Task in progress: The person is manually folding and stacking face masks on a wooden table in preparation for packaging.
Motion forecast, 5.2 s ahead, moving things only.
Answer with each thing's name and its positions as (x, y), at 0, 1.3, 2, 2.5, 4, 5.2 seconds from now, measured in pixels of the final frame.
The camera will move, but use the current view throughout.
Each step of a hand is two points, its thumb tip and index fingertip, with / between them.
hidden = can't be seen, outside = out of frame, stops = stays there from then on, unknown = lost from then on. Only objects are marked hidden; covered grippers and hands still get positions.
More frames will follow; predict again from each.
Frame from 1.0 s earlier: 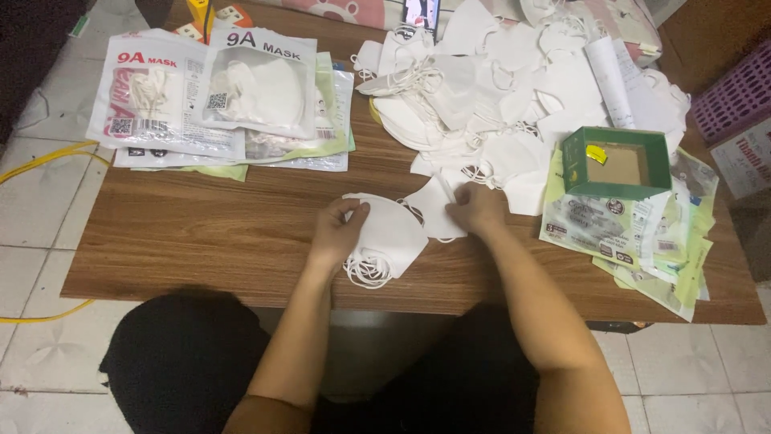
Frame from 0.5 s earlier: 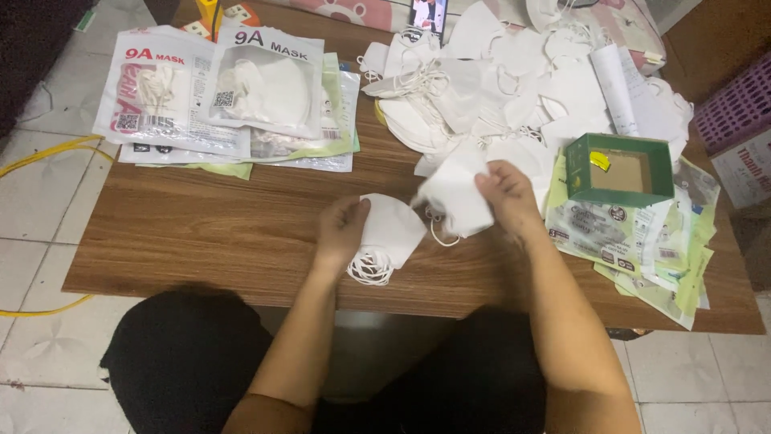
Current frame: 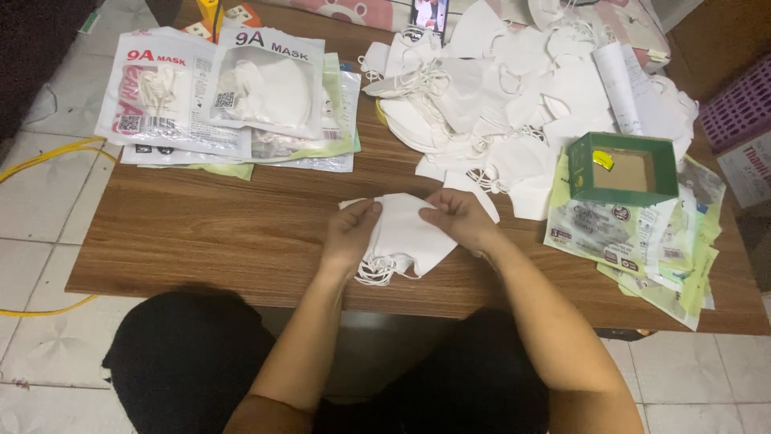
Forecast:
stack of white face masks: (378, 241) (390, 231) (392, 232) (387, 231) (389, 230) (382, 241)
white face mask: (411, 231) (396, 225) (397, 226) (392, 222) hidden hidden
white face mask: (470, 193) (459, 198) (460, 207) (470, 178) (395, 220) hidden
white face mask: hidden hidden hidden (459, 218) (456, 208) (407, 230)
left hand: (375, 205)/(383, 204) (358, 198)/(366, 193) (362, 199)/(371, 196) (361, 198)/(369, 195) (361, 199)/(366, 194) (372, 206)/(377, 201)
right hand: (424, 212)/(425, 210) (472, 214)/(482, 193) (467, 219)/(475, 201) (488, 177)/(493, 170) (457, 212)/(468, 181) (423, 211)/(424, 209)

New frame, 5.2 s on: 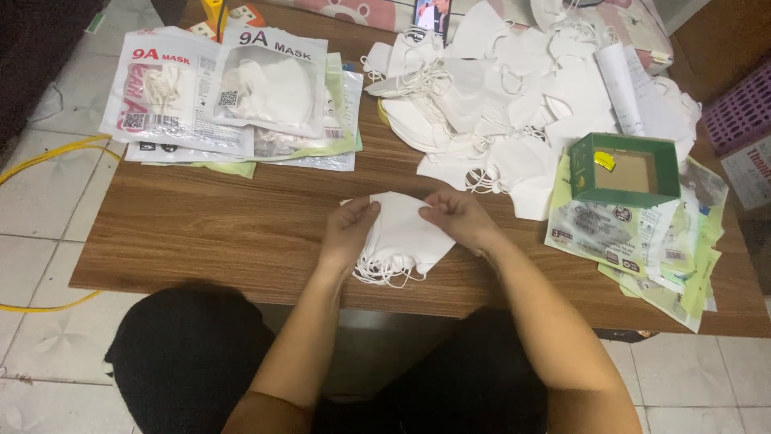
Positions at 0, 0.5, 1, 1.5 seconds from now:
stack of white face masks: (383, 241) (376, 222) (372, 219) (384, 230)
white face mask: (408, 230) (379, 205) (372, 200) (388, 221)
white face mask: (445, 169) (445, 169) (442, 207) (442, 214)
left hand: (373, 206)/(379, 201) (336, 190)/(340, 182) (330, 184)/(334, 179) (356, 200)/(361, 195)
right hand: (424, 211)/(426, 209) (439, 197)/(436, 189) (454, 205)/(449, 196) (445, 218)/(446, 202)

